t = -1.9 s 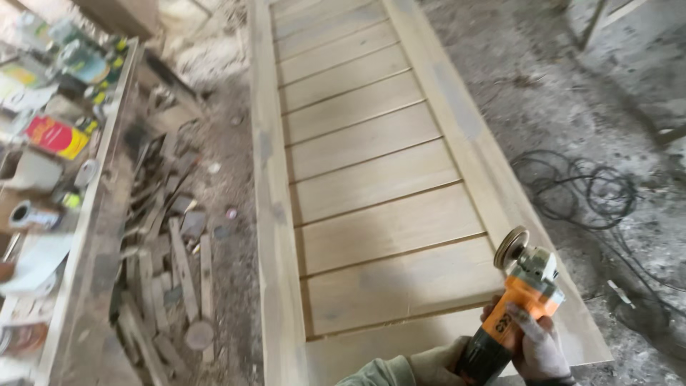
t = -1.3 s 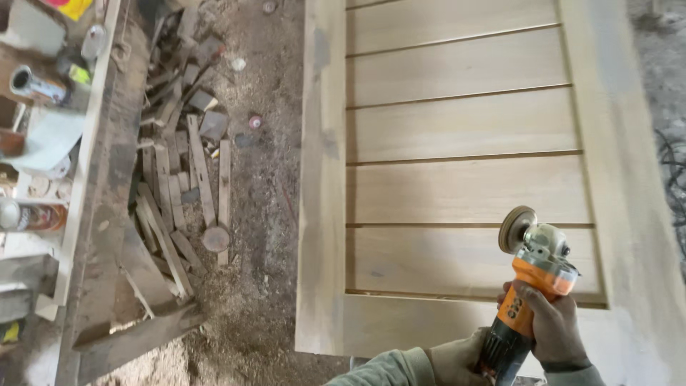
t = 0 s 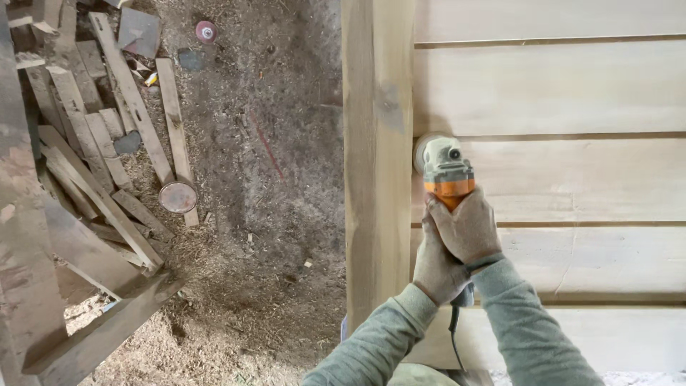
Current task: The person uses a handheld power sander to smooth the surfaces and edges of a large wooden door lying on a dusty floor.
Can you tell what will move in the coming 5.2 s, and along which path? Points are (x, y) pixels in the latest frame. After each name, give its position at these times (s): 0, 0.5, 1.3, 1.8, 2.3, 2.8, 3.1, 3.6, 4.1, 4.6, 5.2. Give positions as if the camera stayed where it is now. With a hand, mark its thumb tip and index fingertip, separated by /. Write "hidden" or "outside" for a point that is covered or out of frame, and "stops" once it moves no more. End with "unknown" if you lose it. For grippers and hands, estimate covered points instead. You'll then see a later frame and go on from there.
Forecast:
orange and grey power sander: (449, 187) (448, 257) (595, 270) (666, 253) outside (679, 257) (640, 250) (545, 247) (454, 233) (568, 240) (684, 242)
left hand: (493, 261)/(435, 203) (479, 311)/(458, 280) (652, 338)/(620, 298) (675, 290)/(655, 277) outside/(678, 204) outside/(662, 277) (667, 321)/(630, 268) (589, 327)/(545, 267) (495, 283)/(472, 255) (552, 264)/(594, 266) outside
right hand: (432, 197)/(460, 195) (435, 269)/(458, 258) (585, 284)/(612, 276) (648, 261)/(667, 258) (679, 190)/(685, 195) (660, 260)/(673, 265) (620, 256)/(634, 258) (528, 258)/(550, 254) (448, 253)/(471, 236) (565, 259)/(588, 241) (666, 252)/(683, 245)

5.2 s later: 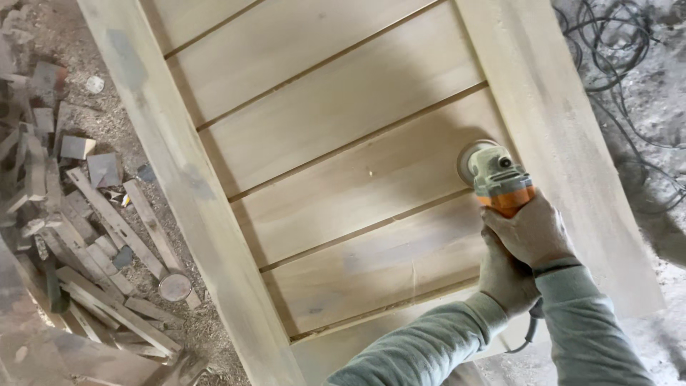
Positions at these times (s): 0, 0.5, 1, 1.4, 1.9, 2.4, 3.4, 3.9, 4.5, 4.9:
orange and grey power sander: (505, 194) (454, 200) (343, 230) (281, 248) (385, 217) (497, 177) (371, 182) (305, 208) (305, 218) (427, 175)
left hand: (563, 269)/(526, 230) (499, 275)/(455, 217) (389, 290)/(357, 248) (285, 285)/(319, 257) (383, 249)/(421, 227) (547, 243)/(509, 205) (417, 250)/(374, 205) (349, 266)/(318, 229) (360, 255)/(333, 232) (485, 239)/(439, 202)
right hand: (485, 212)/(513, 195) (431, 213)/(458, 198) (326, 248)/(356, 230) (273, 267)/(298, 248) (367, 240)/(392, 217) (475, 193)/(501, 180) (353, 199)/(374, 183) (295, 225)/(318, 209) (300, 238)/(323, 215) (413, 195)/(433, 177)

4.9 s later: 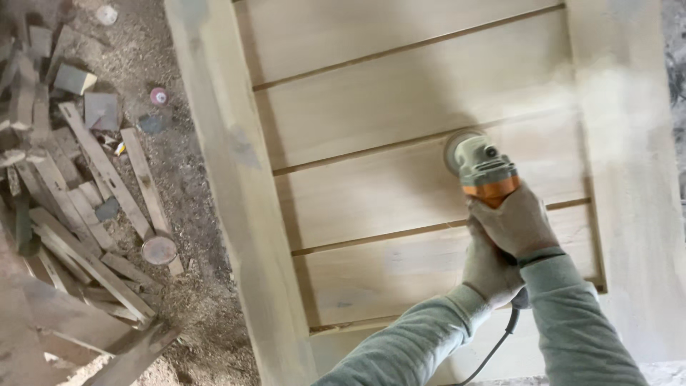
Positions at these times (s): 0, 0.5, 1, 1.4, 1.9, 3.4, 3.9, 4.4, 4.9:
orange and grey power sander: (491, 184) (578, 199) (468, 220) (351, 232) (355, 274) (496, 266) (394, 292) (533, 272) (543, 278)
left hand: (549, 261)/(497, 214) (610, 287)/(546, 215) (516, 300)/(476, 242) (401, 296)/(373, 251) (409, 329)/(387, 292) (542, 350)/(486, 281) (460, 354)/(425, 312) (600, 344)/(570, 307) (568, 368)/(509, 288)
right hand: (472, 201)/(493, 187) (544, 205)/(583, 203) (444, 230)/(471, 214) (335, 249)/(356, 235) (344, 294)/(367, 275) (474, 273)/(499, 261) (386, 313)/(408, 290) (512, 286)/(523, 271) (518, 286)/(537, 278)

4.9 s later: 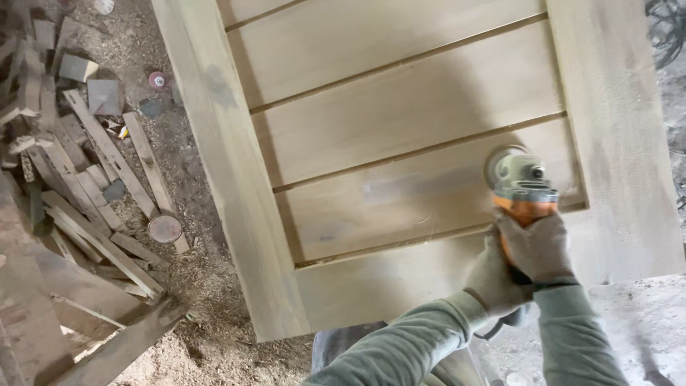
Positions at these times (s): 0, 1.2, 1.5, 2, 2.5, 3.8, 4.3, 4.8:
orange and grey power sander: (524, 203) (416, 221) (460, 214) (423, 205) (334, 232) (409, 218) (315, 226) (434, 207)
left hand: (548, 285)/(492, 217) (463, 271)/(447, 244) (512, 285)/(481, 246) (453, 281)/(403, 226) (370, 294)/(339, 252) (433, 293)/(391, 235) (365, 278)/(338, 250) (490, 267)/(453, 232)
right hand: (499, 213)/(521, 207) (400, 239)/(425, 224) (440, 229)/(459, 212) (405, 218)/(428, 213) (320, 245)/(349, 232) (388, 229)/(408, 216) (302, 243)/(329, 228) (419, 224)/(446, 209)

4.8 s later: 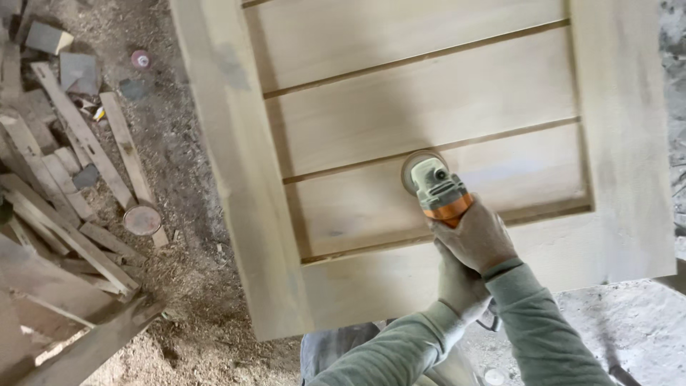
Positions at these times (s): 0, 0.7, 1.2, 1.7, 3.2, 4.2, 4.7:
orange and grey power sander: (448, 205) (576, 181) (556, 198) (487, 203) (571, 211) (458, 241) (566, 224)
left hand: (505, 266)/(466, 231) (623, 264)/(559, 205) (594, 283)/(529, 212) (526, 285)/(471, 227) (603, 293)/(561, 240) (497, 313)/(473, 274) (587, 309)/(541, 248)
right hand: (433, 222)/(459, 208) (552, 194)/(573, 183) (529, 207)/(548, 207) (466, 216)/(484, 206) (547, 222)/(567, 215) (442, 254)/(466, 240) (544, 233)/(568, 228)

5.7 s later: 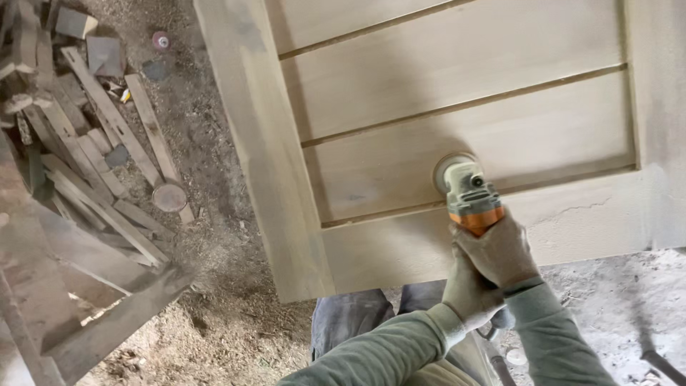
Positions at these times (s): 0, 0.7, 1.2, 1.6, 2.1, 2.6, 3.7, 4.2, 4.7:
orange and grey power sander: (476, 213) (356, 215) (347, 194) (360, 233) (429, 216) (374, 221) (526, 178) (360, 194) (399, 210)
left hand: (529, 285)/(489, 236) (402, 277)/(369, 234) (384, 262)/(346, 215) (391, 284)/(386, 248) (497, 262)/(462, 230) (446, 253)/(430, 233) (573, 249)/(520, 214) (416, 234)/(378, 209) (462, 249)/(449, 231)
right hand: (454, 226)/(481, 212) (341, 230)/(369, 213) (331, 210)/(359, 199) (349, 251)/(372, 229) (416, 240)/(434, 211) (375, 240)/(389, 215) (500, 191)/(529, 173) (350, 214)/(374, 197) (390, 235)/(415, 208)

